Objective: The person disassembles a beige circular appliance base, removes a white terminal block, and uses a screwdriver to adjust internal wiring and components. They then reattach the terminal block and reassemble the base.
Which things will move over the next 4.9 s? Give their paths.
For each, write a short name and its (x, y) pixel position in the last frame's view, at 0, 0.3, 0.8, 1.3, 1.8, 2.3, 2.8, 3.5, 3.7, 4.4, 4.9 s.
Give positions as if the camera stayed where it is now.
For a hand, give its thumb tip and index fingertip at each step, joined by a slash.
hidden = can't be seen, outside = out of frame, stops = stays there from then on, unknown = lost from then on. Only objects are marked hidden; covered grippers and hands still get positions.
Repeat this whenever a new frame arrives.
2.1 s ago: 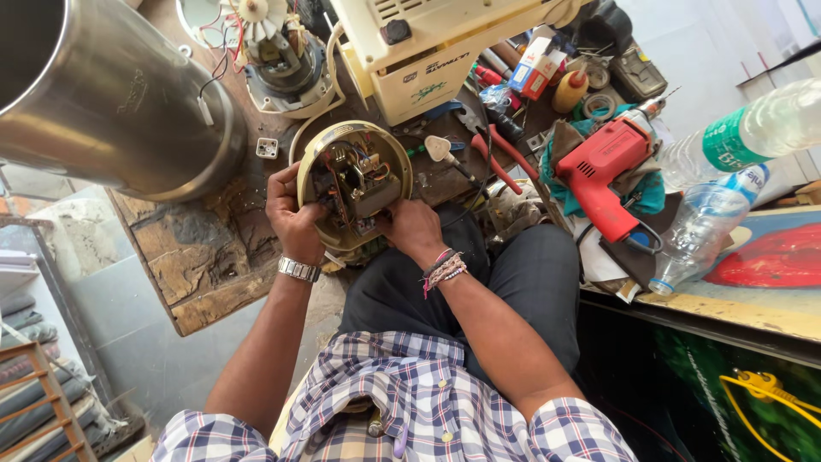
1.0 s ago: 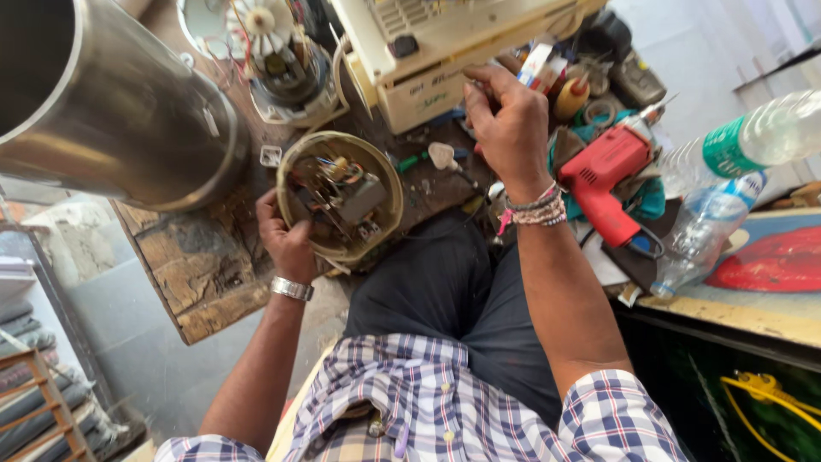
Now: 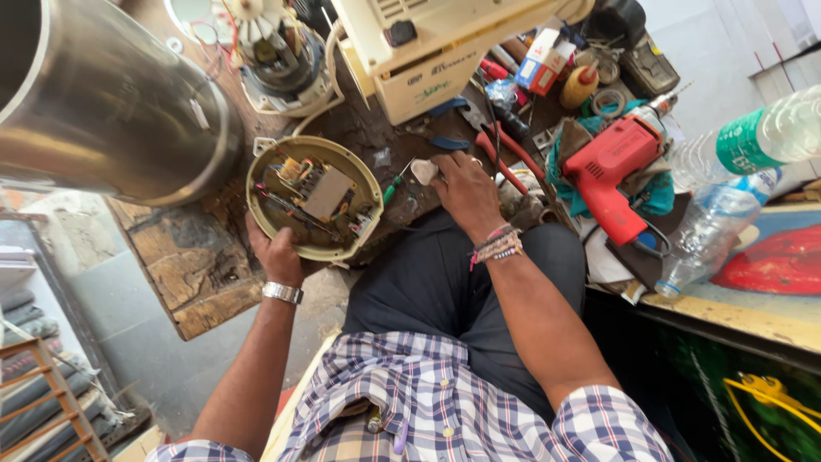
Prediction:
green-handled screwdriver: (393, 189) (393, 189) (393, 189) (393, 189) (393, 189) (393, 189) (393, 189) (393, 189) (393, 189) (445, 135) (425, 171)
white plug with black cord: (423, 171) (420, 173) (423, 171) (423, 171) (423, 171) (437, 161) (475, 88) stops
blue-handled pliers: (459, 113) (459, 113) (459, 113) (459, 113) (459, 113) (459, 113) (459, 113) (469, 123) (521, 98) (537, 109) (537, 109)
left hand: (286, 231)/(266, 202) (285, 231)/(282, 210) (288, 228)/(269, 200) (289, 230)/(270, 201) (285, 229)/(267, 201) (285, 225)/(266, 197) (288, 227)/(267, 195) (289, 223)/(272, 196) (287, 224)/(271, 195) (288, 224)/(269, 194) (280, 215)/(271, 204)
right hand: (432, 182)/(434, 161) (427, 158)/(433, 132) (427, 63)/outside (441, 62)/(431, 29) (469, 139)/(470, 124) (437, 174)/(445, 151) (506, 95)/(531, 65) (470, 156)/(470, 136) (519, 119)/(528, 100) (448, 158)/(448, 150) (422, 194)/(424, 182)

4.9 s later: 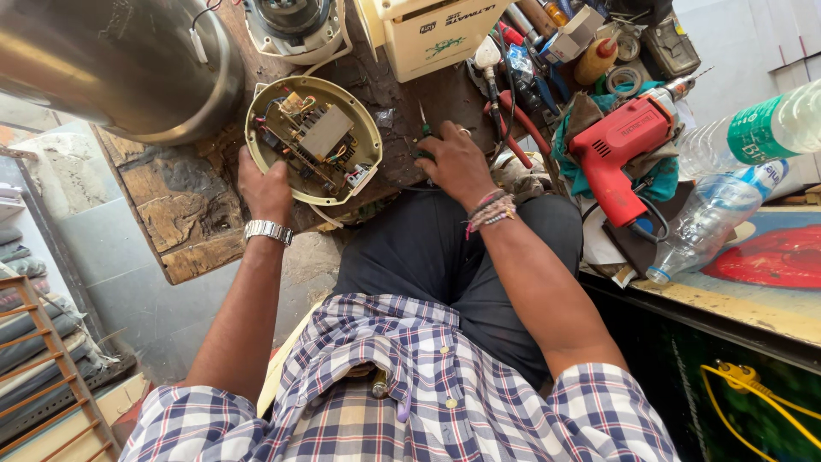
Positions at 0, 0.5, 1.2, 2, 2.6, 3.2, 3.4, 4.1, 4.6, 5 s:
green-handled screwdriver: (426, 128) (436, 143) (394, 196) (392, 198) (391, 197) (385, 196) (389, 197) (387, 199) (380, 190) (379, 189)
left hand: (276, 169)/(267, 157) (364, 192)/(355, 157) (363, 188)/(366, 170) (367, 184)/(366, 170) (367, 186)/(367, 170) (364, 189)/(367, 171) (363, 187)/(367, 170) (363, 187)/(364, 171) stops
right hand: (422, 160)/(425, 148) (449, 157)/(448, 146) (391, 200)/(392, 192) (388, 202)/(392, 194) (388, 201)/(393, 193) (391, 188)/(384, 200) (384, 198)/(390, 195) (388, 187)/(382, 192) (380, 187)/(383, 185) (382, 191)/(383, 191)

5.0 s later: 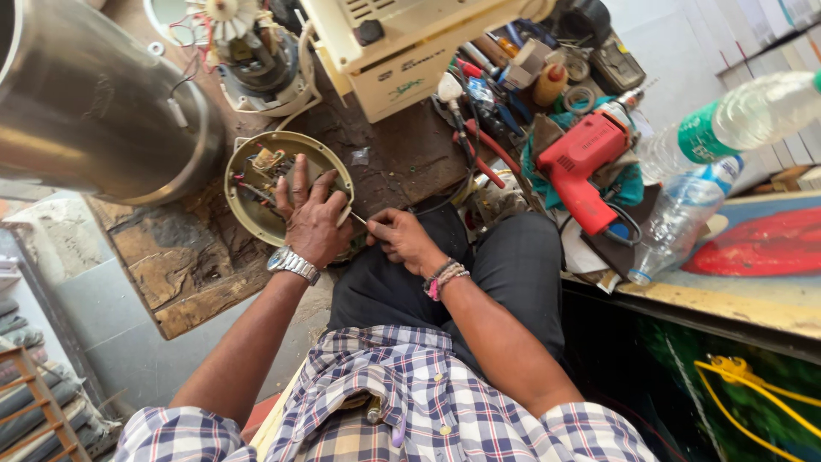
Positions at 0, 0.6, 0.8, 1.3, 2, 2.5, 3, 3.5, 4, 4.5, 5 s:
green-handled screwdriver: (364, 222) (363, 224) (362, 221) (369, 227) (475, 239) (483, 232) (421, 165) stops
left hand: (347, 220)/(343, 206) (351, 227)/(344, 207) (351, 227)/(345, 207) (349, 226)/(345, 205) (340, 228)/(338, 208) (204, 215)/(167, 193) (236, 223)/(194, 195) (246, 223)/(213, 185) (252, 227)/(219, 186) (259, 235)/(221, 193) (268, 241)/(224, 194)
right hand: (368, 224)/(369, 224) (366, 223)/(368, 225) (364, 230)/(368, 222) (357, 227)/(360, 219) (466, 229)/(463, 226) (463, 234)/(478, 225) (421, 188)/(431, 166) (419, 184)/(424, 166) (425, 185)/(430, 173) (424, 191)/(437, 176) (425, 191)/(435, 172)

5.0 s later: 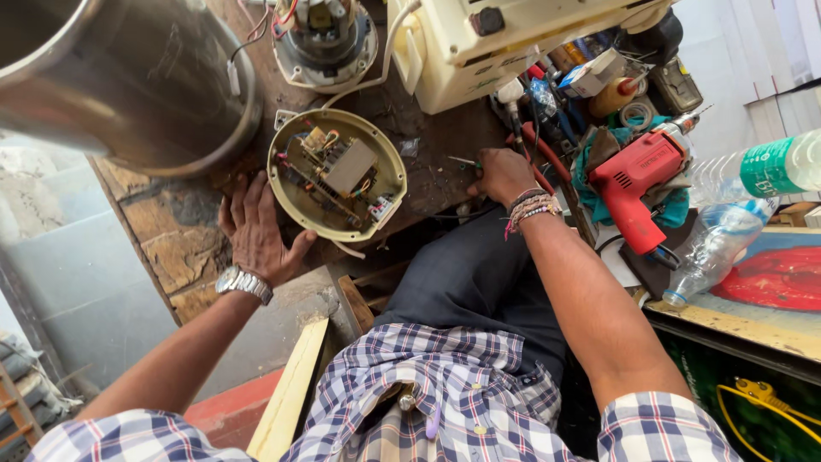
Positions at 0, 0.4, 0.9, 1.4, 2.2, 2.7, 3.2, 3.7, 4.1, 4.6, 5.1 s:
beige circular appliance base: (336, 175) (336, 175) (336, 175) (336, 175) (345, 170) (345, 159) (360, 163) (386, 141) (405, 129) (419, 135) (425, 176)
green-handled screwdriver: (471, 163) (471, 160) (486, 168) (484, 289) (470, 162) (445, 170) (451, 164) (479, 186) (483, 185) hidden hidden
left hand: (316, 233)/(269, 176) (317, 233)/(271, 179) (310, 230)/(266, 178) (313, 231)/(269, 178) (299, 194)/(274, 174) (297, 159)/(296, 158) (321, 175)/(310, 156) (315, 128)/(337, 105) (338, 114)/(355, 88) (364, 117)/(377, 91) (404, 102)/(404, 120)
right hand: (470, 192)/(483, 174) (470, 194)/(484, 169) (478, 172)/(500, 172) (463, 266)/(491, 275) (452, 157)/(445, 149) (427, 173)/(421, 164) (429, 169)/(417, 173) (452, 188)/(440, 185) (461, 175)/(452, 169) (497, 177)/(475, 179) (461, 204)/(478, 156)

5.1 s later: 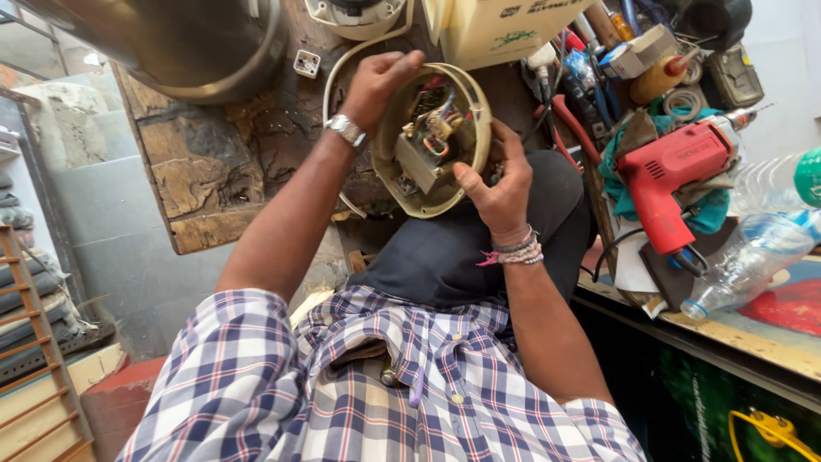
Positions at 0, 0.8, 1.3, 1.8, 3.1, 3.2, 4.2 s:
left hand: (417, 54)/(416, 76) (390, 166)/(393, 157) (395, 167)/(391, 171) (395, 158)/(395, 154) (398, 181)/(394, 181) (398, 181)/(396, 179) (384, 156)/(387, 152)
right hand: (458, 166)/(486, 119) (465, 141)/(497, 102) (468, 142)/(497, 105) (469, 142)/(496, 105) (467, 142)/(493, 105) stops

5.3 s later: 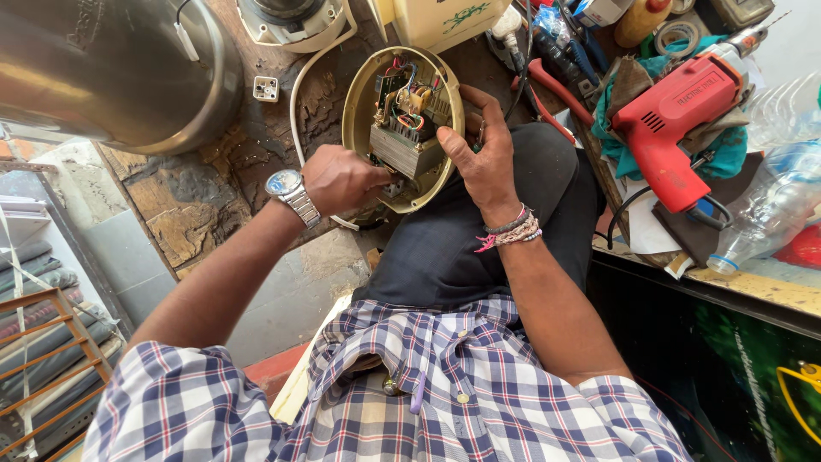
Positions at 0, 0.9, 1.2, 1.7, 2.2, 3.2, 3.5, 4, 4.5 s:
left hand: (380, 188)/(389, 182) (385, 181)/(380, 190) (379, 166)/(373, 183) (344, 166)/(342, 159) (354, 187)/(353, 177) (373, 184)/(372, 186) (347, 184)/(344, 174) (365, 177)/(362, 175) (342, 179)/(348, 180)
right hand: (443, 133)/(461, 91) (439, 135)/(456, 91) (440, 133)/(457, 94) (438, 134)/(456, 91) (417, 170)/(447, 95) (420, 155)/(445, 93) (422, 143)/(447, 90) stops

